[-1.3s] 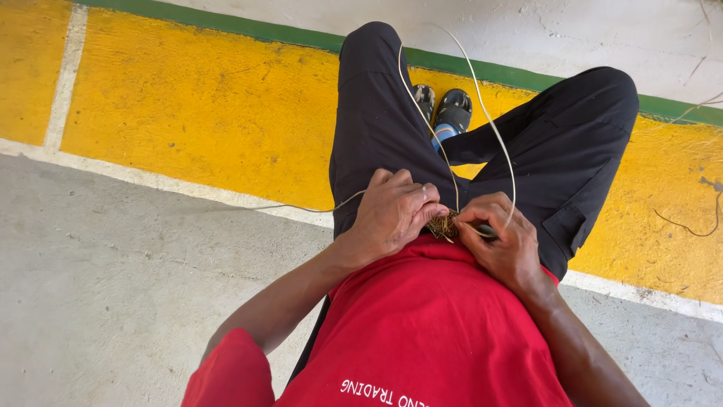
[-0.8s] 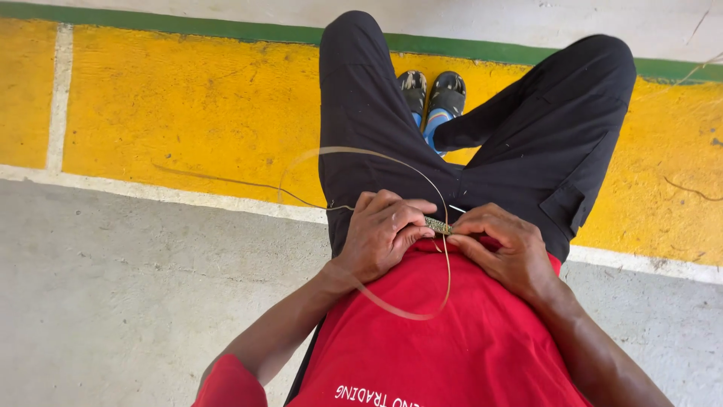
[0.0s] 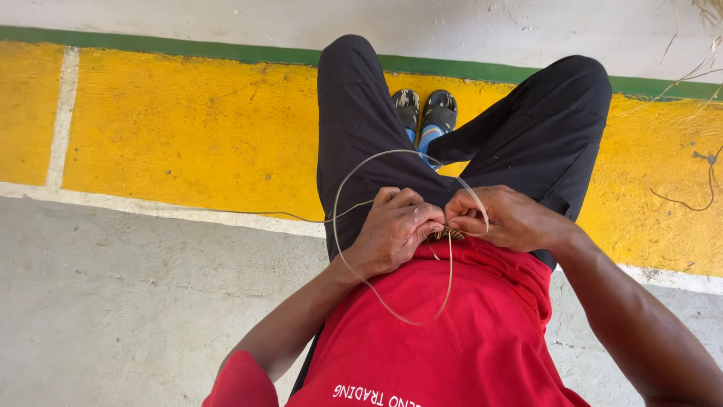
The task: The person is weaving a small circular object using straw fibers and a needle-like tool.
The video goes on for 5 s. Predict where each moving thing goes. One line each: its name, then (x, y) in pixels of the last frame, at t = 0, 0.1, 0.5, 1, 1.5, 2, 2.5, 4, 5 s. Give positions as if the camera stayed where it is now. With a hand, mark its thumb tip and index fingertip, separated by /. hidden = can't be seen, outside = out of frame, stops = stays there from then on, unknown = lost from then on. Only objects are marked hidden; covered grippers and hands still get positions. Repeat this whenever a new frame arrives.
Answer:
long pale straw weaving strand: (345, 187) (329, 193) (465, 248) (493, 134) (477, 173) (515, 156) (472, 157) (461, 133) (448, 119)
left hand: (442, 231)/(442, 222) (442, 230)/(440, 224) (439, 215)/(440, 212) (441, 209)/(442, 211) (435, 206)/(441, 204) (433, 209)/(448, 197) (444, 218)/(462, 214) (445, 197)/(449, 200) (433, 196)/(448, 195)
right hand: (451, 226)/(451, 220) (458, 198)/(458, 194) (459, 188)/(451, 187) outside (525, 162)/(523, 162) (460, 205)/(455, 195) (485, 100)/(473, 110) (498, 179)/(493, 158) (465, 203)/(468, 196)

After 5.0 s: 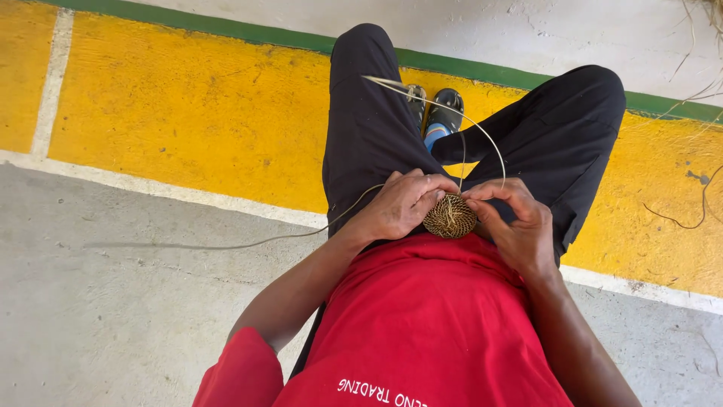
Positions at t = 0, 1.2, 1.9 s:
small round woven straw piece: (450, 216) (461, 226) (462, 234)
long pale straw weaving strand: (463, 115) (358, 163) (508, 158)
left hand: (441, 193)/(455, 192) (458, 215)/(472, 208) (461, 219)/(473, 217)
right hand: (473, 201)/(476, 194) (484, 193)/(479, 184) (563, 99)/(565, 124)

